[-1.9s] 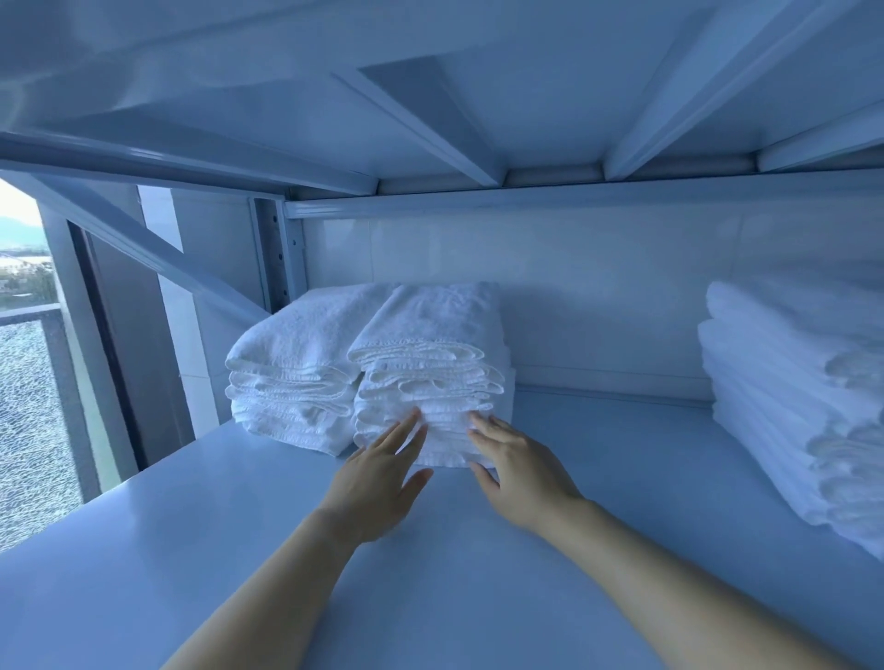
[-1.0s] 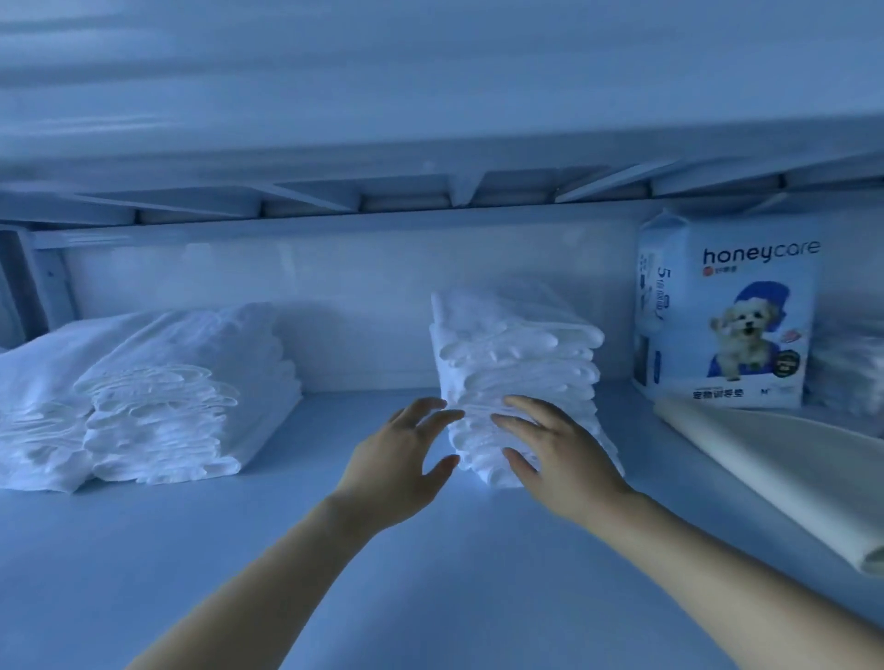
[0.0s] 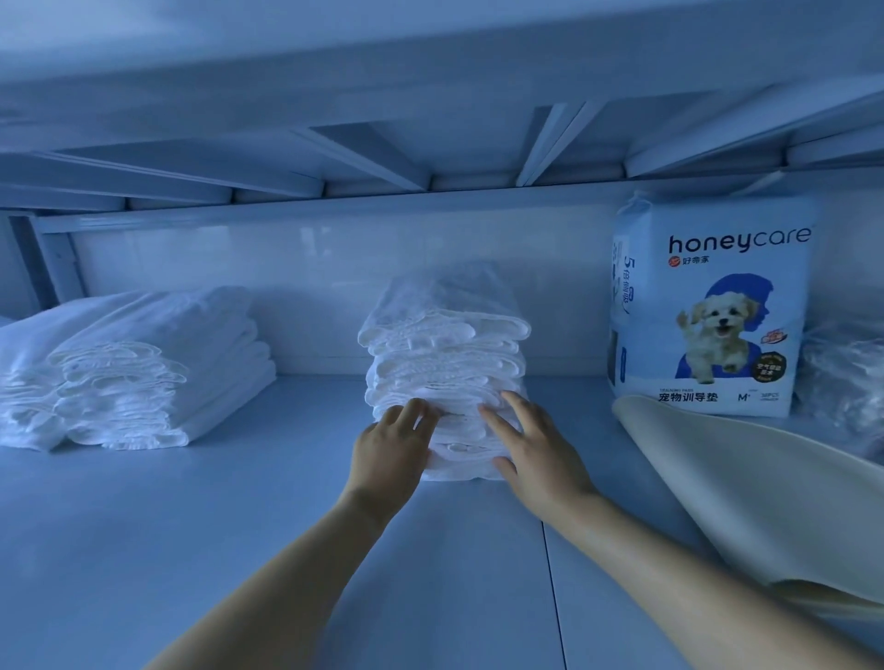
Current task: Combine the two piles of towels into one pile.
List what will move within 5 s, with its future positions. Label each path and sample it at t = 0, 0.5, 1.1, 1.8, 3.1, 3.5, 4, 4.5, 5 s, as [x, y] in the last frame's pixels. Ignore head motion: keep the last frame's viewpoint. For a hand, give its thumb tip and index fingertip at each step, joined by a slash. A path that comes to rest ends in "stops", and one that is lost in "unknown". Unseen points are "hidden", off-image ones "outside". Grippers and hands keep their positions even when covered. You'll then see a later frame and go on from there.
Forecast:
tall stack of folded white towels: [446, 373] [442, 370] [358, 374] [279, 374] [263, 365] [256, 365] [260, 363] [264, 359] [252, 360]
left hand: [415, 484]/[429, 436] [386, 470]/[413, 443] [292, 465]/[322, 441] [224, 472]/[237, 431] [223, 468]/[233, 418] [197, 462]/[226, 417] [133, 452]/[152, 408] [136, 433]/[167, 392] [145, 434]/[166, 405]
right hand: [499, 450]/[480, 396] [499, 472]/[470, 407] [402, 472]/[366, 408] [323, 451]/[294, 403] [302, 435]/[285, 399] [282, 432]/[272, 393] [247, 437]/[204, 404] [253, 454]/[221, 425] [247, 443]/[226, 414]

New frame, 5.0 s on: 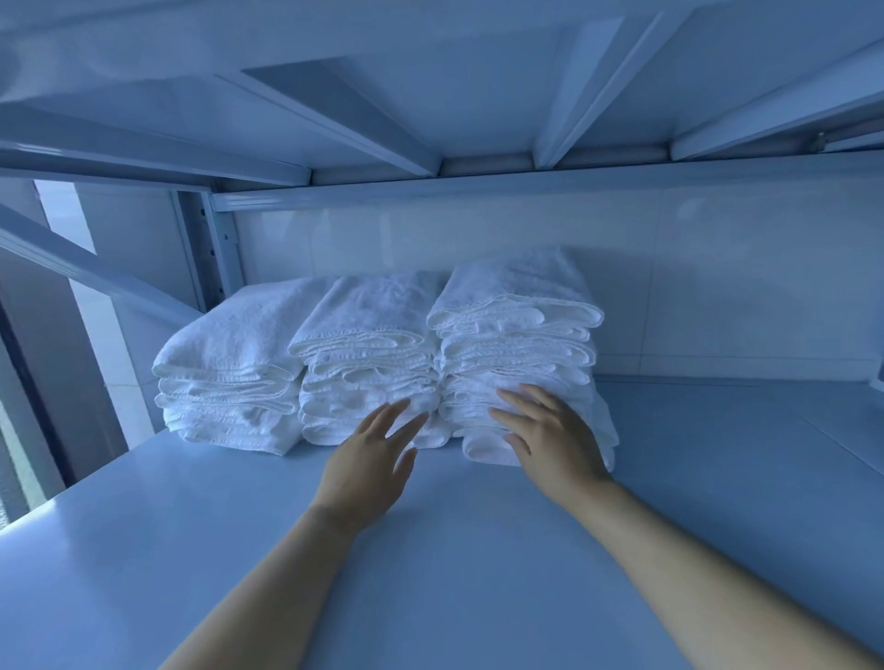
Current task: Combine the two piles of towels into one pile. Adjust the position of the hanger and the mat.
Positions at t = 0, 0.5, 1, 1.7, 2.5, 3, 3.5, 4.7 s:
left hand: [414, 444]/[426, 409] [440, 448]/[446, 416] [754, 491]/[717, 462] unknown
right hand: [512, 455]/[494, 421] [506, 455]/[498, 428] [814, 503]/[779, 462] unknown

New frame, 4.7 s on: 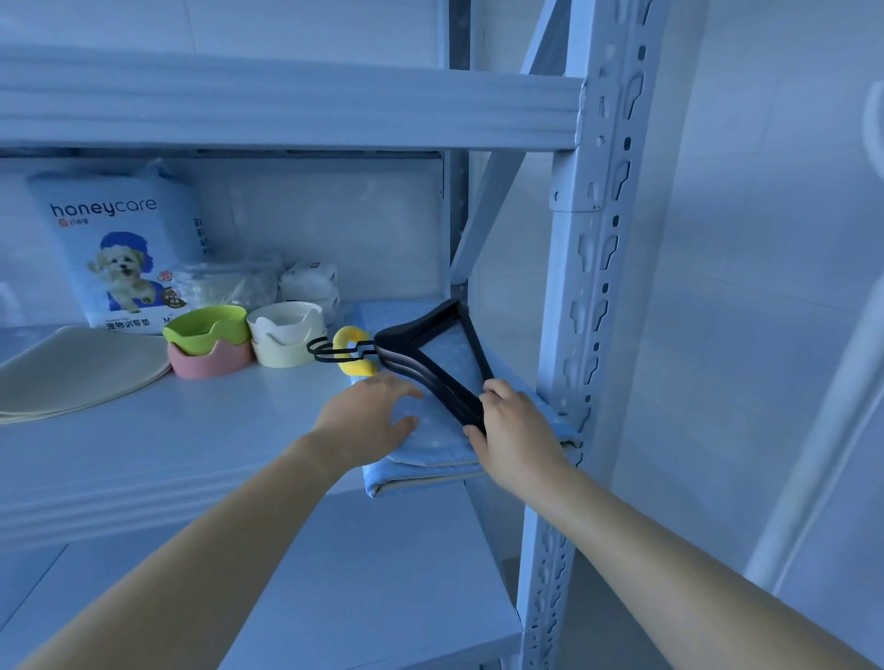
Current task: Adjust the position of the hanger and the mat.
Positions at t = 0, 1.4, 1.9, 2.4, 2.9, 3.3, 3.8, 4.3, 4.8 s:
bunch of black hangers: [425, 356] [416, 326] [417, 324] [418, 321] [419, 320] [413, 311] [405, 306] stops
folded blue dotted mat: [435, 401] [429, 392] [428, 390] [429, 389] [422, 384] [418, 372] [413, 365] [410, 360] [415, 357]
left hand: [418, 412]/[425, 385] [402, 368]/[402, 356] [400, 364]/[402, 353] [411, 359]/[411, 349] [419, 373]/[419, 362] [416, 356]/[415, 347] [408, 346]/[410, 338] [398, 341]/[406, 335] [411, 354]/[410, 338]
right hand: [465, 416]/[478, 403] [452, 364]/[464, 356] [452, 359]/[463, 351] [453, 355]/[465, 348] [461, 359]/[457, 331] [454, 345]/[449, 321] [446, 336]/[441, 315] [440, 333]/[437, 311] [450, 336]/[441, 313]

